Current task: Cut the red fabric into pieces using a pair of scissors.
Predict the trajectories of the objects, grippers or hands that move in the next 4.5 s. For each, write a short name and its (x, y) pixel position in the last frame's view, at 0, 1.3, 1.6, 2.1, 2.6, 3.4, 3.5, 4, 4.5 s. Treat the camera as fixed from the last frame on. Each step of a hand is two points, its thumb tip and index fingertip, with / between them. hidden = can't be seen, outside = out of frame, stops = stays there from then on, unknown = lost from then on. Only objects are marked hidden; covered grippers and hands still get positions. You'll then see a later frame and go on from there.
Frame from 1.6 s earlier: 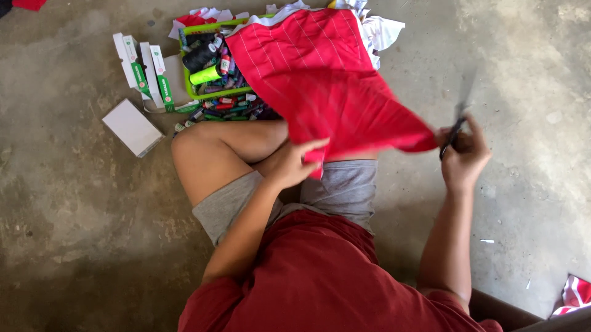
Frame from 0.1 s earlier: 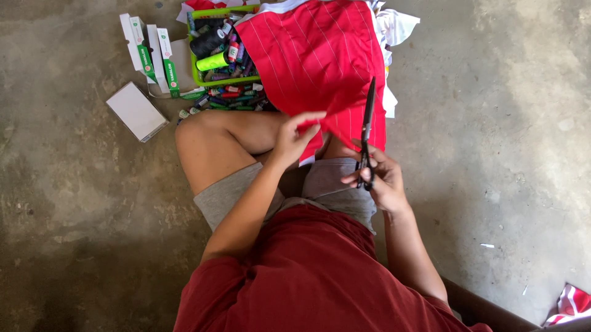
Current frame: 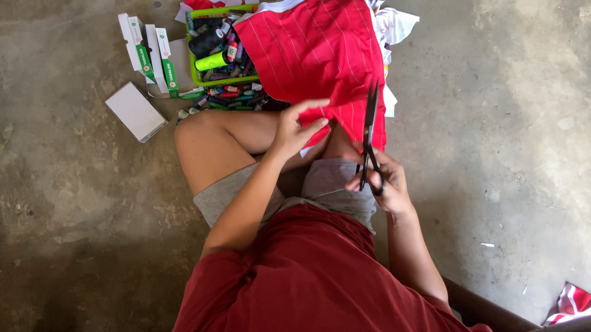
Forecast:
black-handled scissors: (368, 143) (340, 156) (339, 157) (337, 155) (334, 156) (333, 157) stops
left hand: (329, 121)/(329, 100) (327, 126)/(324, 76) (329, 131)/(326, 79) (327, 130)/(326, 82) (325, 131)/(323, 83) (325, 130)/(320, 83) (325, 131)/(318, 80) stops
right hand: (372, 175)/(359, 146) (353, 194)/(335, 164) (347, 191)/(334, 163) (342, 189)/(333, 160) (340, 190)/(331, 160) (333, 190)/(330, 160) (332, 189)/(329, 159) stops

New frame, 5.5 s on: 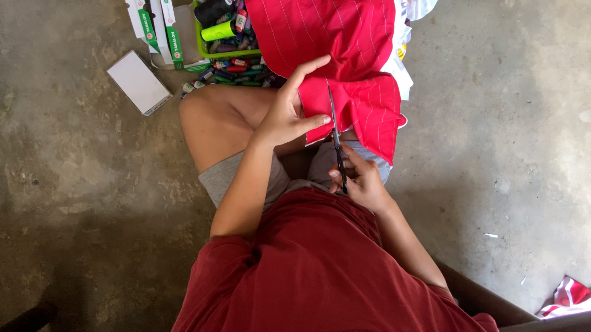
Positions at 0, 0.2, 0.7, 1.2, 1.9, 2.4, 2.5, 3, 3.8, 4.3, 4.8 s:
black-handled scissors: (336, 138) (335, 138) (378, 121) (490, 71) (458, 73) (481, 119) (450, 128) (357, 134) (333, 146) (337, 145) (375, 143)
red pinstriped fabric with white trim: (340, 59) (338, 59) (333, 65) (339, 43) (352, 76) (362, 86) (351, 93) (347, 83) (356, 86) (355, 87) (365, 82)
left hand: (333, 117)/(327, 60) (328, 119)/(325, 62) (301, 135)/(303, 131) (313, 79)/(323, 66) (309, 91)/(314, 71) (310, 153)/(326, 130) (305, 151)/(320, 136) (312, 134)/(316, 128) (326, 156)/(330, 141) (325, 143)/(328, 138) (342, 98)/(358, 63)
right hand: (332, 173)/(336, 142) (332, 176)/(337, 142) (367, 146)/(388, 124) (449, 86)/(493, 68) (442, 101)/(445, 78) (466, 145)/(470, 150) (441, 157)/(447, 132) (363, 159)/(361, 143) (342, 158)/(329, 147) (342, 160)/(332, 147) (367, 176)/(366, 140)

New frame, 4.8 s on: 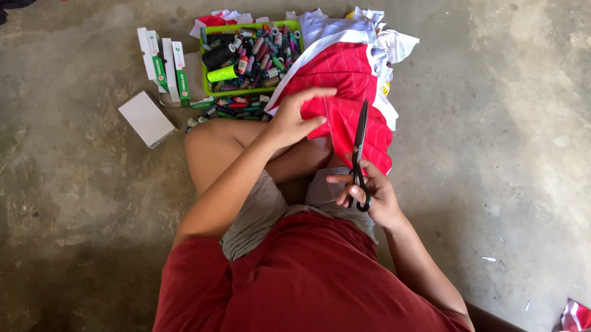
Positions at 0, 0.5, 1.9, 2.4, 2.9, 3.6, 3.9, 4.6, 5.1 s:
black-handled scissors: (356, 159) (349, 177) (335, 181) (334, 181) (332, 181) (331, 181) stops
red pinstriped fabric with white trim: (344, 106) (348, 112) (338, 115) (336, 114) (335, 114) (335, 115) (334, 115) (329, 118) (328, 117)
left hand: (325, 120)/(336, 90) (330, 118)/(328, 68) (325, 142)/(321, 88) (319, 144)/(315, 91) (317, 144)/(311, 92) (318, 147)/(310, 95) (318, 142)/(309, 90) (316, 156)/(303, 100) (322, 169)/(309, 98)
right hand: (351, 188)/(349, 157) (365, 215)/(339, 171) (335, 220)/(327, 171) (331, 216)/(328, 172) (327, 214)/(325, 172) (324, 213)/(326, 174) (320, 209)/(320, 174) (324, 211)/(318, 178) (325, 219)/(326, 179)

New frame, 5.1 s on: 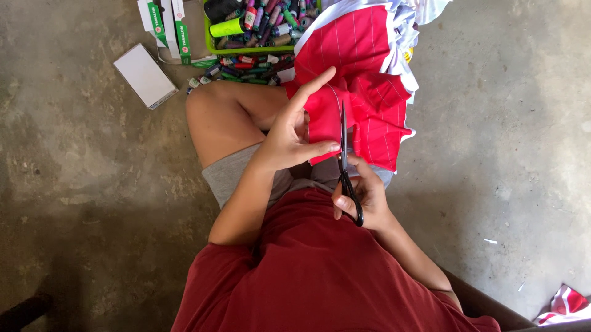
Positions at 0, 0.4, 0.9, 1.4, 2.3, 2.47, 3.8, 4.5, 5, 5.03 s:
black-handled scissors: (344, 163) (344, 165) (343, 165) (341, 165) (338, 163) (337, 156) (572, 93) (486, 90) (464, 121) (448, 121)
red pinstriped fabric with white trim: (356, 88) (352, 86) (352, 86) (351, 87) (350, 87) (350, 90) (412, 62) (354, 82) (369, 88) (365, 86)
left hand: (342, 149)/(334, 62) (341, 151)/(332, 65) (341, 155)/(334, 70) (338, 156)/(330, 72) (337, 157)/(329, 75) (331, 136)/(324, 79) (325, 62)/(340, 46) (323, 73)/(328, 68) (327, 119)/(344, 105) (329, 117)/(345, 105)
right hand: (337, 200)/(341, 157) (337, 201)/(341, 157) (336, 197)/(342, 156) (330, 192)/(337, 154) (326, 190)/(331, 154) (328, 189)/(330, 155) (538, 102)/outside (465, 108)/(466, 107) (437, 136)/(460, 121) (427, 136)/(448, 121)

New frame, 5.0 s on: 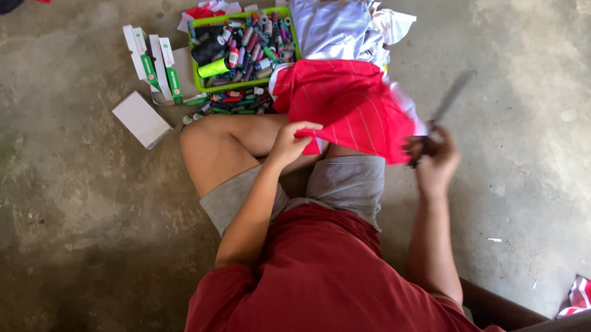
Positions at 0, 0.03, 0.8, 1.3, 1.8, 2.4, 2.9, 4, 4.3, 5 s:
black-handled scissors: (432, 125) (418, 127) (337, 163) (338, 162) (337, 161) (333, 160) (330, 161) (328, 161) (327, 161) (338, 166)
red pinstriped fabric with white trim: (342, 106) (338, 105) (333, 106) (333, 107) (332, 109) stops
left hand: (308, 139)/(322, 124) (310, 137)/(322, 124) (308, 114)/(306, 82) (309, 123)/(310, 90) (320, 134)/(311, 92) (320, 141)/(311, 95) (316, 144)/(309, 97) (315, 146)/(308, 100) (314, 146)/(307, 100) (297, 119)/(301, 110)
right hand: (411, 142)/(428, 126) (402, 143)/(418, 128) (347, 188)/(332, 162) (353, 187)/(334, 162) (348, 184)/(332, 160) (341, 186)/(330, 159) (339, 187)/(329, 160) (334, 190)/(328, 160) (332, 190)/(328, 159) (349, 193)/(341, 169)

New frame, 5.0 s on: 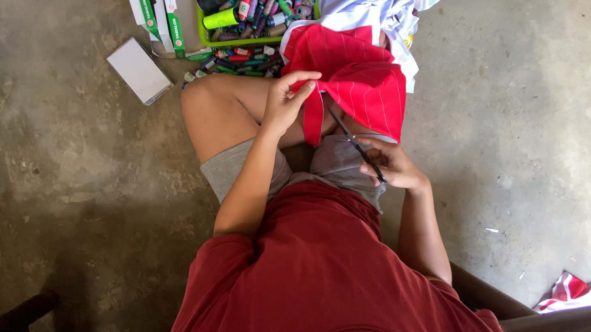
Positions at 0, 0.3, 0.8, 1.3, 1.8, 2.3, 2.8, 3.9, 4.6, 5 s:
black-handled scissors: (353, 139) (351, 139) (343, 141) (341, 136) (339, 135) (340, 135) (339, 134) (337, 134) (336, 134) (408, 119)
red pinstriped fabric with white trim: (352, 76) (352, 77) (349, 76) (349, 75) (348, 74) (347, 74) (346, 74) (346, 74) (344, 74) (338, 81)
left hand: (316, 81)/(322, 71) (322, 95)/(319, 65) (324, 102)/(318, 61) (331, 109)/(325, 65) (331, 110)/(324, 64) (332, 113)/(324, 67) (333, 114)/(325, 67) (331, 114)/(323, 69) (324, 112)/(321, 70) (300, 127)/(302, 120)
right hand: (362, 169)/(355, 142) (360, 167)/(351, 139) (354, 168)/(340, 140) (347, 163)/(337, 137) (342, 166)/(338, 135) (344, 166)/(338, 135) (343, 165)/(338, 134) (336, 166)/(337, 134) (336, 167)/(338, 136) (399, 136)/(416, 108)

